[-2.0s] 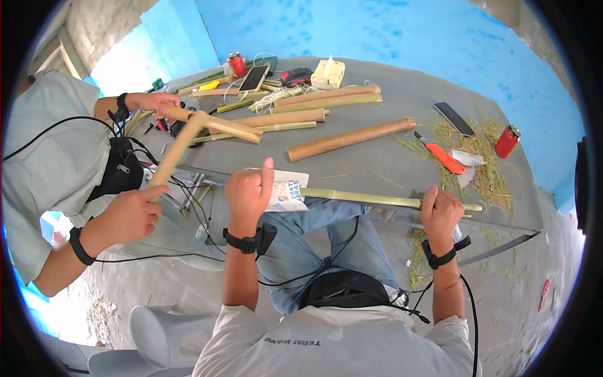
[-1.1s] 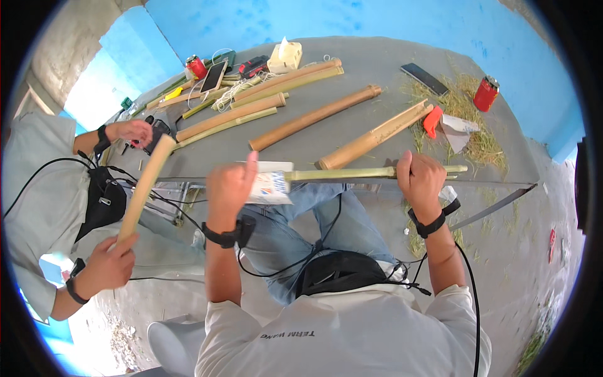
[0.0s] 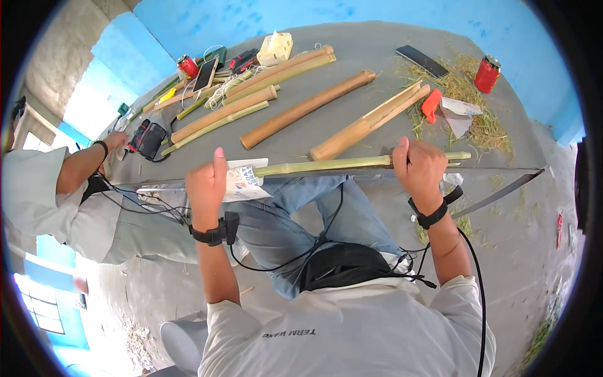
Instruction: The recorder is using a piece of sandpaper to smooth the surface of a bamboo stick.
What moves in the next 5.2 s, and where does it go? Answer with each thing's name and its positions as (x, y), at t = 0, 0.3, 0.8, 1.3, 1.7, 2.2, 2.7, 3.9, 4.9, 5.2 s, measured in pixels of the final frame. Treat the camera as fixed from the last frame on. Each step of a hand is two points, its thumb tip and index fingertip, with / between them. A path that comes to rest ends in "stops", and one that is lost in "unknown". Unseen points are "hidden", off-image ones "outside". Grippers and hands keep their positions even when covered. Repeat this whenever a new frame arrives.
thin green bamboo stick: (332, 164) (340, 164) (339, 166) (331, 167) (347, 165) (342, 166) (341, 168) (307, 137) (350, 104) outside
white printed sandpaper sheet: (239, 180) (280, 172) (285, 175) (246, 194) (251, 192) (264, 193) (290, 191) (198, 190) (283, 116) (262, 28)
left hand: (230, 151)/(224, 179) (267, 150)/(254, 176) (275, 151)/(261, 177) (240, 155)/(227, 183) (243, 156)/(230, 186) (246, 154)/(239, 183) (285, 150)/(272, 184) (167, 147)/(162, 181) (293, 70)/(258, 107) outside/(233, 24)
right hand: (401, 141)/(408, 162) (397, 141)/(404, 161) (396, 144)/(404, 164) (400, 144)/(411, 159) (405, 161)/(426, 153) (432, 131)/(445, 152) (385, 137)/(410, 167) (318, 106)/(350, 127) (428, 124)/(447, 123) (396, 10)/(441, 18)

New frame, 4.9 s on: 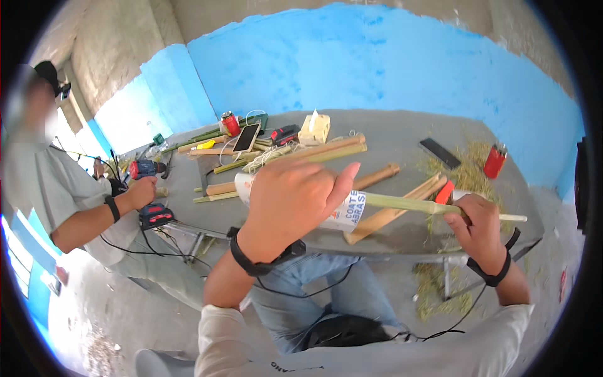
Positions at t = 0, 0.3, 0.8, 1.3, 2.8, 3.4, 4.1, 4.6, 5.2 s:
thin green bamboo stick: (382, 201) (386, 103) (396, 132) (389, 116) (393, 109) (384, 102) (385, 106) (388, 97) (373, 91)
white printed sandpaper sheet: (330, 205) (326, 127) (360, 153) (350, 131) (362, 146) (355, 134) (356, 134) (367, 128) (345, 121)
left hand: (344, 169)/(310, 194) (342, 79)/(302, 115) (369, 144)/(354, 140) (351, 117)/(334, 120) (370, 104)/(354, 121) (372, 104)/(349, 127) (359, 96)/(333, 119) (357, 92)/(346, 101) (350, 79)/(334, 103)
right hand: (441, 218)/(456, 215) (429, 122)/(463, 126) (411, 142)/(446, 137) (440, 135)/(460, 128) (426, 117)/(439, 102) (424, 101)/(434, 90) (424, 101)/(441, 99) (427, 89)/(439, 92) (425, 88)/(439, 81)

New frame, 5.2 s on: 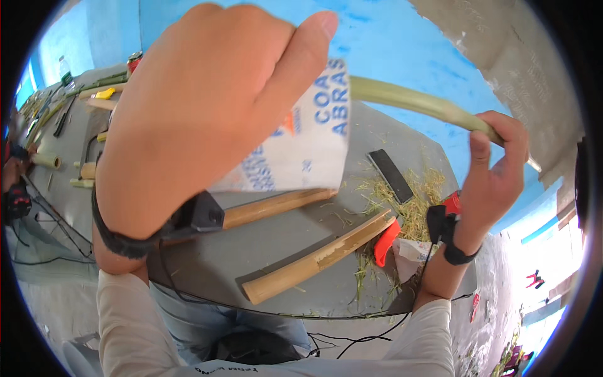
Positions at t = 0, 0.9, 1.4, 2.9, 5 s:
thin green bamboo stick: (367, 90) (383, 133) (385, 146) (398, 105) (406, 136)
white printed sandpaper sheet: (287, 137) (314, 187) (327, 171) (323, 120) (309, 150)
left hand: (341, 48)/(276, 85) (337, 103)/(278, 95) (341, 114)/(295, 125) (337, 85)/(328, 72) (307, 46)/(280, 69)
right hand: (454, 127)/(470, 122) (432, 137)/(448, 133) (404, 150)/(419, 157) (436, 128)/(450, 129) (493, 186)/(490, 181)

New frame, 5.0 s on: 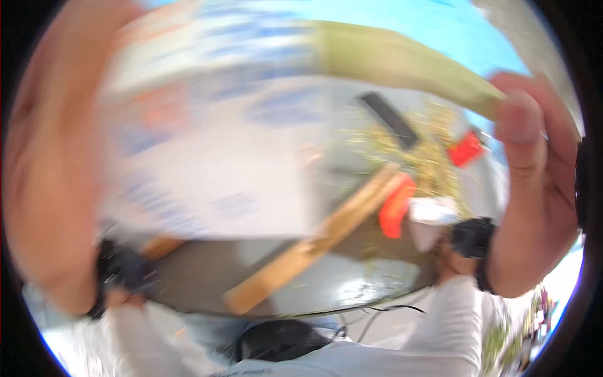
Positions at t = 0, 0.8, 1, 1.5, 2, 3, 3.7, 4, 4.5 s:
thin green bamboo stick: (358, 52) (395, 75) (349, 78) (355, 102) (322, 121) (304, 57) (300, 28) (302, 18) (295, 44)
white printed sandpaper sheet: (212, 127) (286, 121) (214, 123) (213, 136) (209, 124) (190, 132) (152, 122) (136, 120) (127, 128)
left hand: (126, 2)/(139, 42) (114, 50)/(114, 63) (151, 26)/(148, 38) (192, 12)/(180, 19) (197, 15)/(179, 22) (203, 15)/(175, 63) outside/(127, 71) outside/(100, 79) outside/(105, 65)
right hand: (529, 127)/(518, 118) (484, 96)/(468, 107) (428, 125)/(445, 99) (402, 152)/(439, 129) (397, 154)/(436, 139) (382, 92)/(431, 74) (421, 81)/(463, 70) (440, 80)/(488, 72) (394, 109)/(435, 97)

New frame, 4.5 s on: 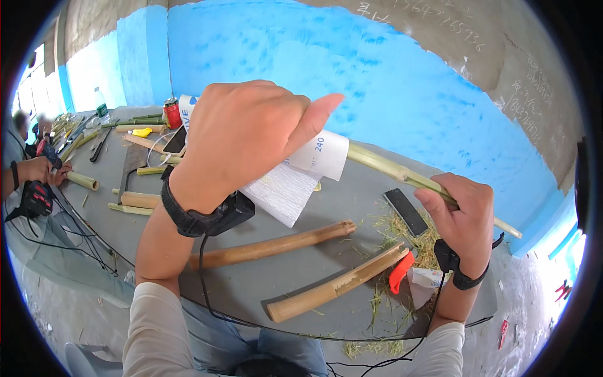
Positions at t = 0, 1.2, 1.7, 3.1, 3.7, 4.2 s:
thin green bamboo stick: (372, 160) (365, 146) (361, 143) (368, 140) (363, 121) (394, 171)
white printed sandpaper sheet: (285, 170) (283, 165) (283, 161) (299, 173) (280, 153) (320, 213)
left hand: (330, 105)/(274, 125) (319, 100)/(266, 126) (315, 99)/(267, 126) (332, 105)/(285, 130) (314, 86)/(267, 120) (341, 132)/(282, 154)
right hand: (409, 198)/(435, 192) (419, 163)/(432, 179) (417, 165)/(430, 178) (415, 168)/(434, 159) (447, 151)/(461, 152) (504, 150)/(491, 168)

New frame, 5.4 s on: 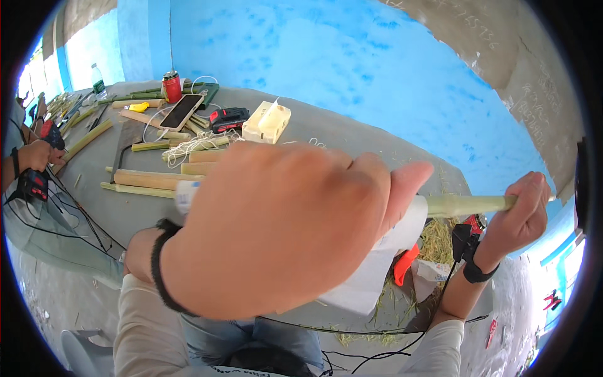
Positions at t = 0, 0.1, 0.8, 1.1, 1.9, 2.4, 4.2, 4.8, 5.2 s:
thin green bamboo stick: (435, 206) (428, 185) (414, 168) (411, 190) (412, 197) (419, 217) (439, 194) (432, 176) (434, 179)
white printed sandpaper sheet: (369, 254) (350, 234) (341, 209) (345, 227) (347, 221) (359, 252) (374, 235) (362, 215) (366, 220)
left hand: (361, 173)/(330, 182) (361, 146)/(323, 157) (370, 154)/(313, 167) (340, 159)/(321, 158) (371, 178)/(332, 188) (389, 195)/(342, 206) (388, 162)/(370, 155) (386, 162)/(364, 153) (386, 182)/(359, 167)
right hand: (538, 175)/(514, 198) (539, 171)/(515, 191) (521, 153)/(505, 178) (500, 149)/(493, 181) (453, 165)/(466, 194) (451, 169)/(465, 201) (463, 162)/(461, 171) (461, 146)/(469, 180) (451, 147)/(465, 182)

